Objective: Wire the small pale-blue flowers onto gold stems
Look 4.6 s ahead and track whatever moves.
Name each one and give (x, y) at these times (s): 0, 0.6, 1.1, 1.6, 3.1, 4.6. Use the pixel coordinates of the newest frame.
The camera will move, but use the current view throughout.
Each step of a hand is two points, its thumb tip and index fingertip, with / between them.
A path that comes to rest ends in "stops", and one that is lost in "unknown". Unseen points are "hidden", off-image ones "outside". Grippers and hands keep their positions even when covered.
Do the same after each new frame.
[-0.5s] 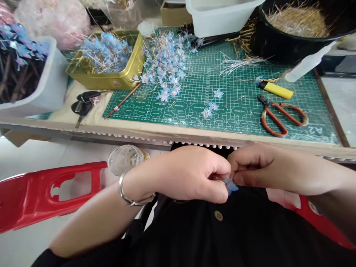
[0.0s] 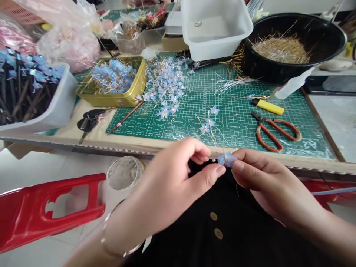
pale-blue flower sprig with gold wire stems: (228, 159) (223, 180) (223, 177) (225, 182) (230, 180) (232, 177)
left hand: (220, 172)/(213, 163) (221, 181)/(214, 185) (223, 179)/(216, 182) (227, 180)/(217, 184) (232, 186)/(224, 188) (233, 182)/(226, 185)
right hand: (229, 162)/(229, 173) (236, 185)/(235, 196) (229, 175)/(232, 181) (250, 167)/(236, 168) (250, 187)/(259, 203) (246, 177)/(249, 191)

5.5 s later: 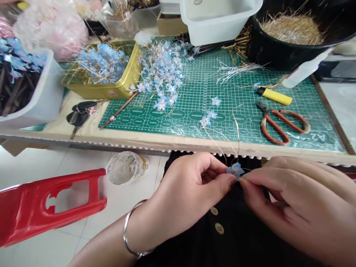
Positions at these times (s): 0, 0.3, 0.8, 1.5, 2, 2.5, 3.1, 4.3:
left hand: (239, 178)/(232, 181) (237, 178)/(230, 181) (240, 180)/(231, 183) (238, 178)/(230, 180) (236, 178)/(232, 180) (233, 177)/(232, 177) (230, 176)/(230, 176) (233, 178)/(235, 178)
right hand: (246, 177)/(245, 189) (254, 178)/(257, 194) (253, 179)/(258, 193) (247, 179)/(248, 192) (245, 178)/(250, 192) (240, 178)/(248, 197) (243, 176)/(246, 185) (245, 178)/(244, 190)

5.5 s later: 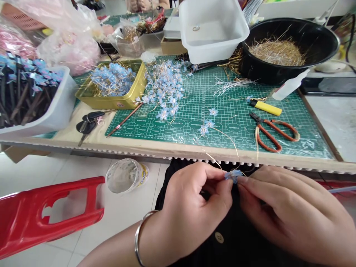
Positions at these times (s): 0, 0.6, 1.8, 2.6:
pale-blue flower sprig with gold wire stems: (234, 176) (236, 182) (225, 172) (229, 178)
left hand: (226, 180)/(228, 182) (223, 183)/(228, 184) (220, 175)/(212, 177) (225, 180)/(217, 192)
right hand: (243, 187)/(238, 191) (248, 193)/(239, 194) unknown

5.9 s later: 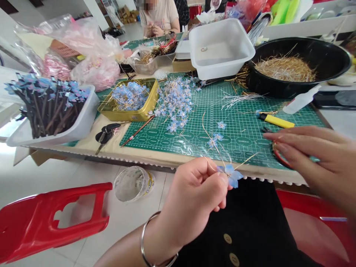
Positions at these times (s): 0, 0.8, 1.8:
pale-blue flower sprig with gold wire stems: (231, 175) (235, 182) (234, 182)
left hand: (222, 177)/(222, 189) (231, 186)/(222, 198) (223, 187)/(224, 201)

